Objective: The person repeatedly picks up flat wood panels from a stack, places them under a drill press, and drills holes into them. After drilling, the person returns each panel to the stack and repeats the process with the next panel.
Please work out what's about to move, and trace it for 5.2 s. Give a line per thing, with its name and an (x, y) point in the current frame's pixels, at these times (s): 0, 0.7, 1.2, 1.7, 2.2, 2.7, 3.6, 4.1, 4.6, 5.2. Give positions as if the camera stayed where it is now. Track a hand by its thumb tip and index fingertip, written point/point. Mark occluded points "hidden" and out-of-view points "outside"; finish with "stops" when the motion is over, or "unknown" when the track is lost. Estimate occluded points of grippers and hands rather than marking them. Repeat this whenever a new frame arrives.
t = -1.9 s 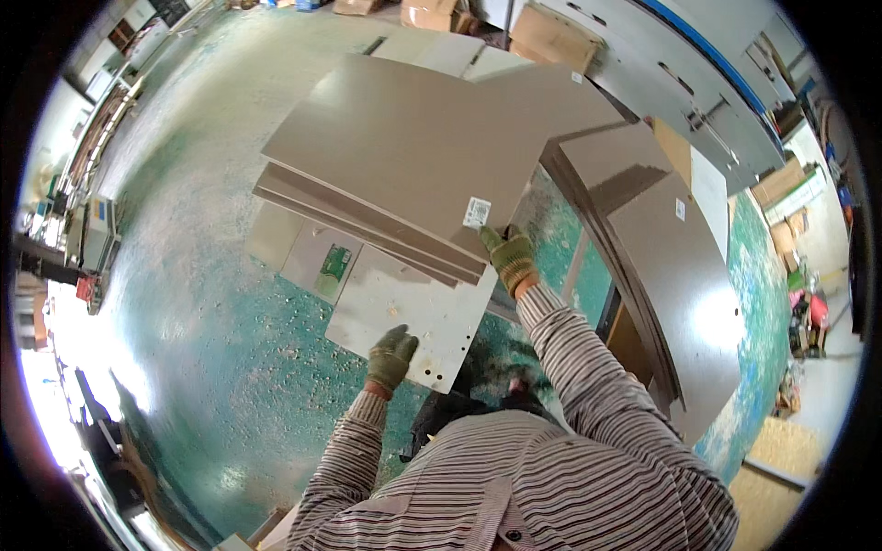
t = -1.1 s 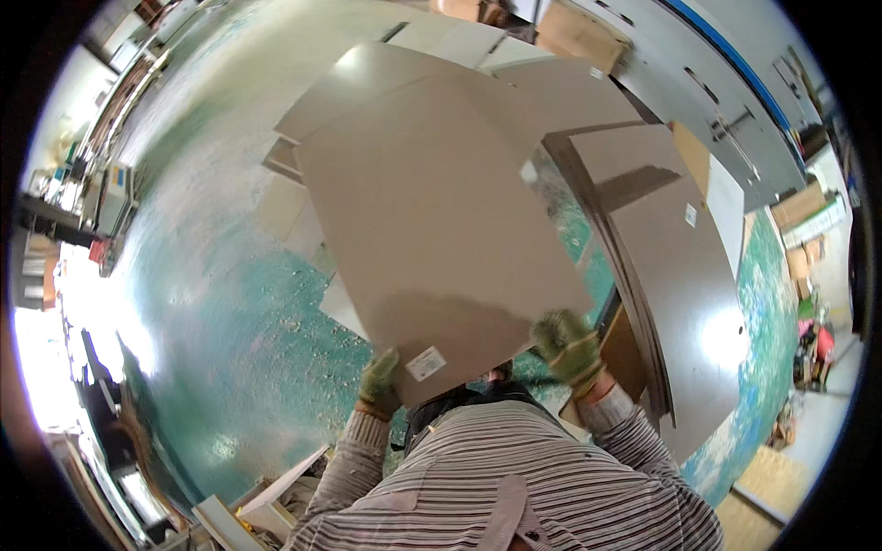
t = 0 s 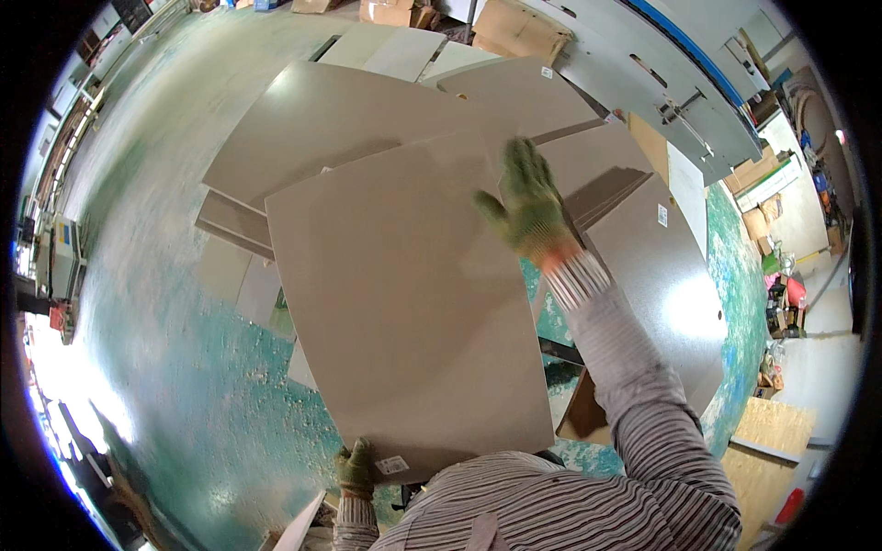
taupe wood panel with label: (407, 296) (391, 290) (391, 313) (419, 400) (579, 258) (492, 279) (474, 277) (442, 238) (393, 208) (404, 229)
left hand: (362, 440)/(364, 437) (352, 440)/(356, 437) (347, 443)/(360, 439) (353, 535)/(353, 511) (480, 364)/(429, 350) (484, 403)/(485, 391) (289, 227)/(261, 198) (385, 276)/(357, 237) (386, 265)/(366, 230) (384, 273)/(358, 234)
right hand: (479, 196)/(509, 146) (298, 314)/(288, 254) (511, 353)/(512, 314) (521, 455)/(514, 412) (596, 385)/(602, 367) (565, 399)/(559, 389) (593, 405)/(593, 412) (611, 331)/(601, 338) (295, 284)/(273, 244) (386, 127)/(383, 95)

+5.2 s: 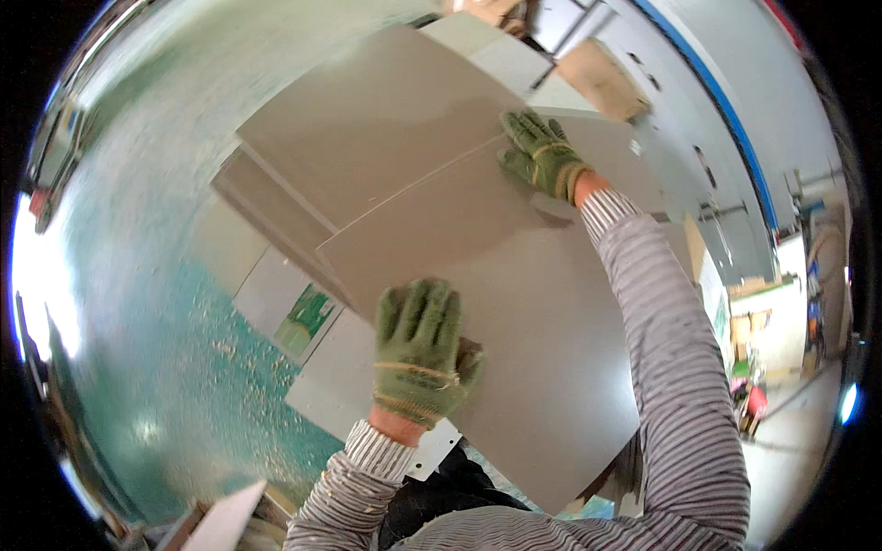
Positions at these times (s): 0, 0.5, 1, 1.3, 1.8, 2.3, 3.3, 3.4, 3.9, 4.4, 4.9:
taupe wood panel with label: (503, 303) (535, 311) (559, 355) (566, 359) (533, 343) (520, 391) (534, 399) (524, 394) (503, 350) (512, 369) (510, 392)
left hand: (473, 354)/(458, 299) (463, 341)/(451, 294) (425, 305)/(427, 264) (415, 294)/(412, 250) (387, 416)/(402, 402) (430, 498)/(430, 478) (443, 498)/(426, 468) (462, 503)/(432, 475) (317, 313)/(285, 297) (402, 408)/(410, 415) (364, 506)/(383, 503)
right hand: (505, 160)/(510, 118) (627, 327)/(647, 290) (579, 448)/(609, 416) (564, 507)/(572, 496) (617, 411)/(613, 401) (623, 444)/(613, 439) (599, 461)/(601, 445) (600, 458)/(595, 446) (603, 449)/(592, 443) (606, 455)/(596, 457) (600, 465)/(590, 462)

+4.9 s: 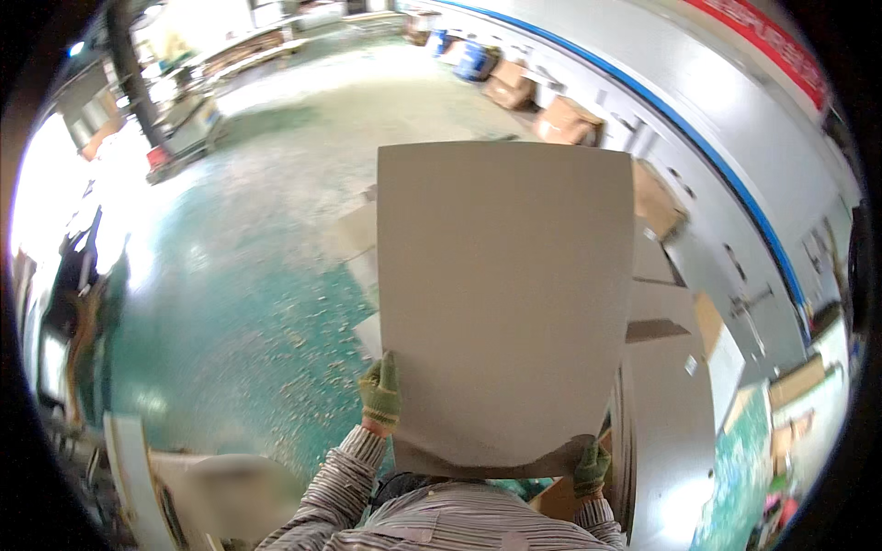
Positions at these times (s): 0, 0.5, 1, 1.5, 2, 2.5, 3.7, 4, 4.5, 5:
taupe wood panel with label: (503, 303) (246, 505) outside (184, 495) (193, 472) (162, 456) (154, 473) (153, 474) (139, 485) (138, 488)
left hand: (386, 355)/(399, 366) (168, 490)/(174, 448) unknown
right hand: (590, 443)/(582, 442) (523, 452)/(513, 446) (356, 461)/(374, 464) (335, 430)/(336, 418) (231, 381)/(249, 378) (178, 369)/(191, 356) (157, 377)/(165, 372) (156, 379)/(165, 373) unknown

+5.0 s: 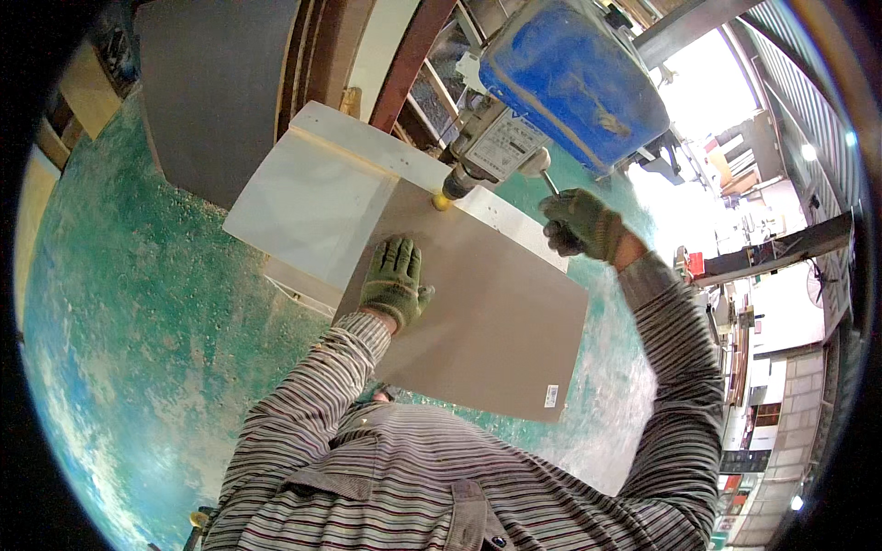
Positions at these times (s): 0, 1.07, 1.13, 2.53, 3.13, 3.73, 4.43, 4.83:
taupe wood panel with label: (475, 303) (472, 305) (472, 301) (469, 311) (345, 253) (356, 253) (349, 251) (348, 247)
drill press feed lever with black grip: (554, 190) (526, 198) (525, 199) (598, 136) stops
left hand: (427, 289)/(415, 249) (425, 288)/(411, 249) (425, 287)/(412, 249) (413, 281)/(408, 244) (358, 252)/(350, 215) (336, 240)/(331, 204) (321, 233)/(320, 200) (325, 241)/(321, 205)
right hand: (551, 209)/(548, 212) (518, 208)/(516, 211) (517, 207)/(515, 210) (527, 416)/(534, 405) (424, 366)/(412, 371) (398, 359)/(390, 366) (391, 356)/(376, 363) (388, 365)/(378, 366)

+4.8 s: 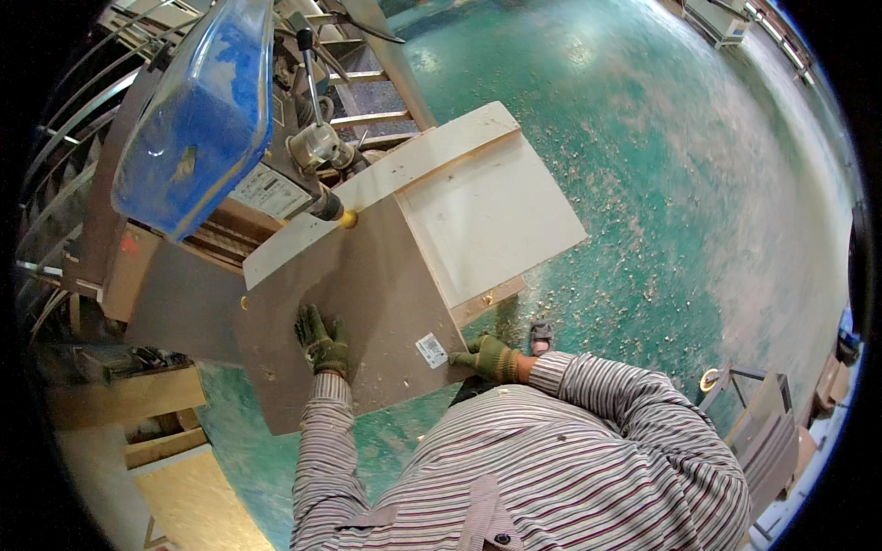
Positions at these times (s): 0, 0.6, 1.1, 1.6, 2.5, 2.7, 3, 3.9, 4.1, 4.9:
taupe wood panel with label: (345, 314) (331, 343) (328, 351) (330, 358) (342, 364) (344, 364) (345, 366) (370, 348) (374, 324) (258, 406)
drill press feed lever with black grip: (309, 67) (338, 25) (379, 134) (414, 129) (429, 128) (434, 123) (487, 125) (330, 50) hidden hidden
left hand: (336, 322)/(310, 307) (347, 318)/(316, 304) (353, 316)/(319, 303) (354, 317)/(321, 304) (362, 327)/(329, 311) (360, 322)/(327, 309) (364, 319)/(331, 307) (300, 354)/(298, 356) (298, 335)/(305, 334) (265, 240)/(283, 251)
right hand: (450, 360)/(453, 363) (362, 49)/(355, 27) (383, 162)/(399, 160) (403, 161)/(414, 162) (417, 168)/(421, 159) (415, 164)/(419, 153) (478, 171)/(469, 156) (507, 342)/(516, 338) (512, 342)/(519, 331) (306, 485)/(317, 490)

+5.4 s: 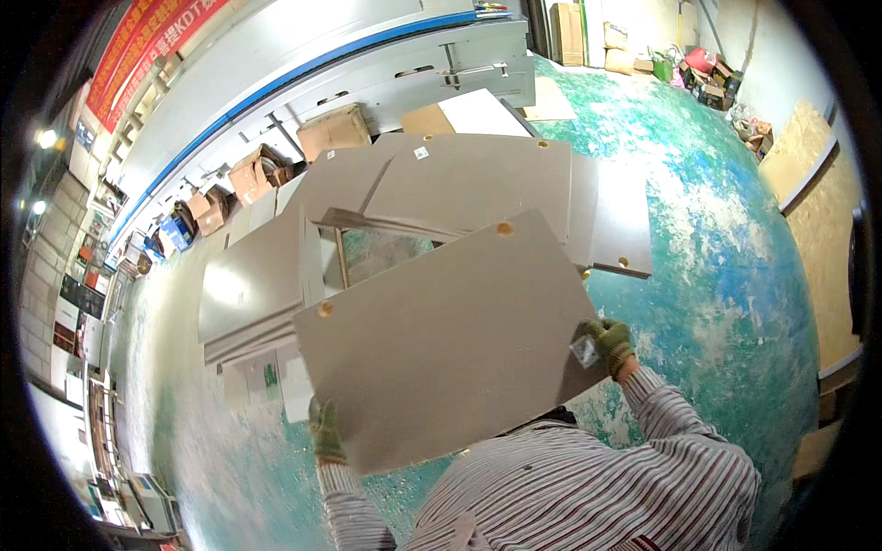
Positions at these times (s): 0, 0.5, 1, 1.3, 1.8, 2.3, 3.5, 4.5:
taupe wood panel with label: (448, 344) (509, 220) (479, 199) (457, 187) (383, 199) stops
taupe wood panel with label: (252, 275) (252, 275) (252, 275) (252, 275) (251, 285) (261, 301) (286, 221) (285, 289)
left hand: (330, 402)/(324, 389) (418, 243)/(392, 232) (440, 301)/(429, 297) (400, 332)/(396, 329) (305, 377)/(308, 378) (300, 353)/(311, 348) (295, 301)/(305, 314) (264, 315)/(240, 312)
right hand: (585, 322)/(590, 329) (627, 286)/(633, 290) (581, 243)/(583, 242) (556, 205)/(569, 195) (310, 278)/(322, 270) (358, 339)/(352, 335) (349, 266)/(347, 278) (394, 266)/(391, 279)

